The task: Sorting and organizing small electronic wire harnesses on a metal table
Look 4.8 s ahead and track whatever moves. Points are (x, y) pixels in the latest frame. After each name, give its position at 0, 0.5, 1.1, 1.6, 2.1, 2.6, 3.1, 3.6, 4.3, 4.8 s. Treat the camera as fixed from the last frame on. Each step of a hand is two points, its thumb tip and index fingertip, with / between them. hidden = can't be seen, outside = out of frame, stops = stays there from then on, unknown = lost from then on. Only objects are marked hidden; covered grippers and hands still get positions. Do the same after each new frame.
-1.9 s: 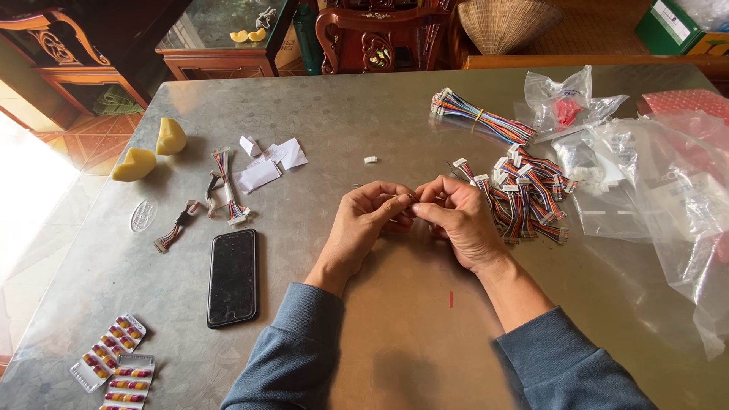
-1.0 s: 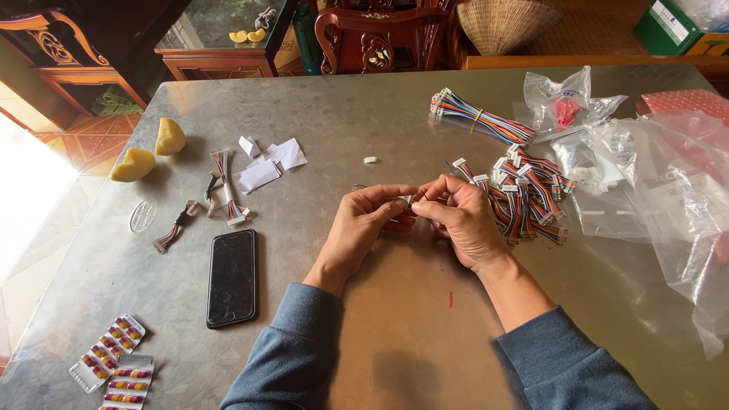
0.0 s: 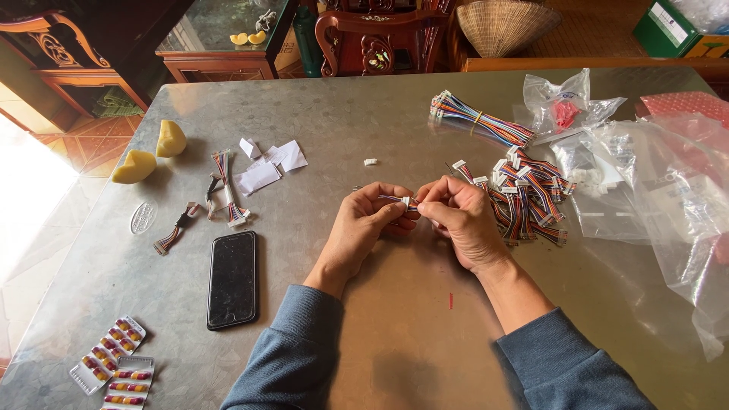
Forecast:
short multicolored wire harness with white connector: (411, 204) (411, 203) (412, 205) (434, 197) hidden hidden hidden hidden hidden hidden
short multicolored wire harness: (396, 229) (396, 229) (396, 229) (396, 229) (395, 202) (414, 188) (419, 182) (419, 180) (433, 188) (428, 192)
left hand: (404, 205)/(410, 193) (404, 203)/(410, 192) (403, 204)/(411, 193) (363, 198)/(370, 170) (374, 206)/(382, 194) (392, 192)/(368, 151) (404, 201)/(405, 205) (405, 199)/(405, 203) (394, 199)/(392, 191) (394, 193)/(397, 183)
right hand: (419, 208)/(426, 207) (419, 211)/(425, 208) (415, 210)/(420, 208) (439, 202)/(442, 197) (413, 214)/(403, 201) (414, 194)/(415, 190) (410, 194)/(415, 199) (417, 187)/(422, 185) (420, 196)/(425, 194) (412, 203)/(419, 199)

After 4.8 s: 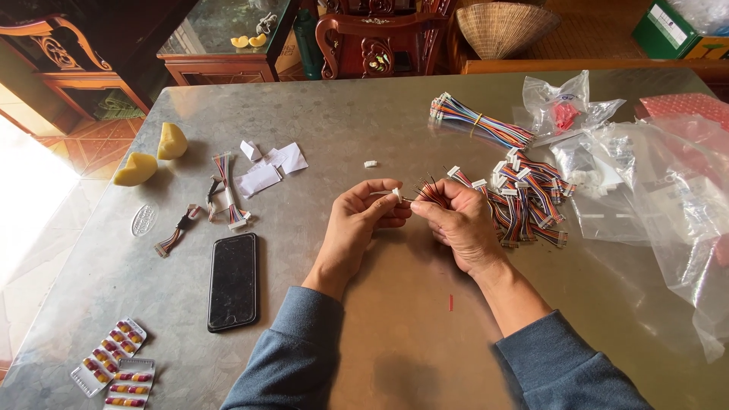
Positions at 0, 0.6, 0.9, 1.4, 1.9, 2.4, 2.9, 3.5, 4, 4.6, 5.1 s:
left hand: (394, 196)/(397, 186) (397, 199)/(402, 188) (399, 205)/(406, 188) (404, 205)/(408, 185) (402, 206)/(408, 183) (399, 208)/(409, 186) (401, 210)/(409, 189) (397, 207)/(407, 189) (404, 201)/(409, 197) (404, 209)/(412, 188) (409, 202)/(412, 195)

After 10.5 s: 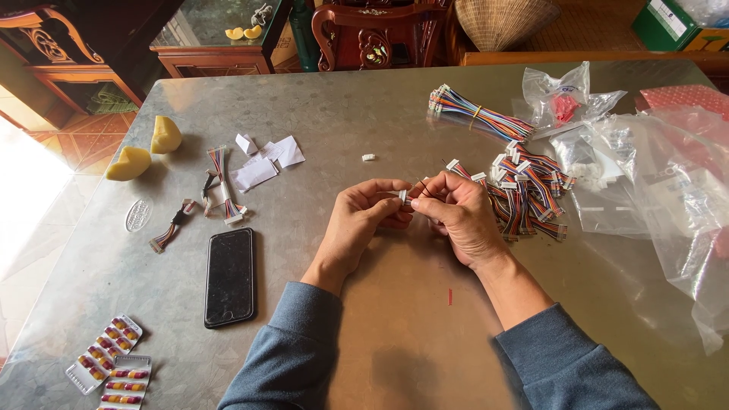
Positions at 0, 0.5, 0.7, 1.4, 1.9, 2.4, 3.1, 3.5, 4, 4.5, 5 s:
short multicolored wire harness: (413, 198) (412, 198) (412, 199) (412, 200) (411, 201) (412, 202) (412, 201) (436, 191) (448, 205) hidden hidden
small white plastic connector: (403, 196) (403, 197) (403, 197) (403, 198) (405, 198) (404, 198) (406, 198) (429, 192) (427, 191) hidden hidden
pile of short multicolored wire harnesses: (524, 190) (524, 190) (524, 190) (524, 190) (524, 190) (524, 190) (524, 190) (524, 190) (519, 193) (476, 204) (465, 205)
left hand: (398, 202)/(407, 186) (400, 202)/(408, 187) (401, 202)/(409, 188) (403, 202)/(411, 186) (402, 201)/(411, 186) (403, 203)/(411, 187) (401, 200)/(410, 186) (398, 190)/(397, 171) (405, 215)/(401, 192) (417, 236)/(414, 218) (423, 239)/(419, 224)
right hand: (412, 205)/(422, 204) (412, 205)/(421, 203) (417, 198)/(424, 197) (416, 208)/(423, 206) (416, 201)/(423, 197) (417, 206)/(425, 205) (414, 207)/(420, 204) (439, 189)/(445, 188) (468, 187)/(514, 152) (482, 173)/(525, 151) (464, 170)/(500, 155)

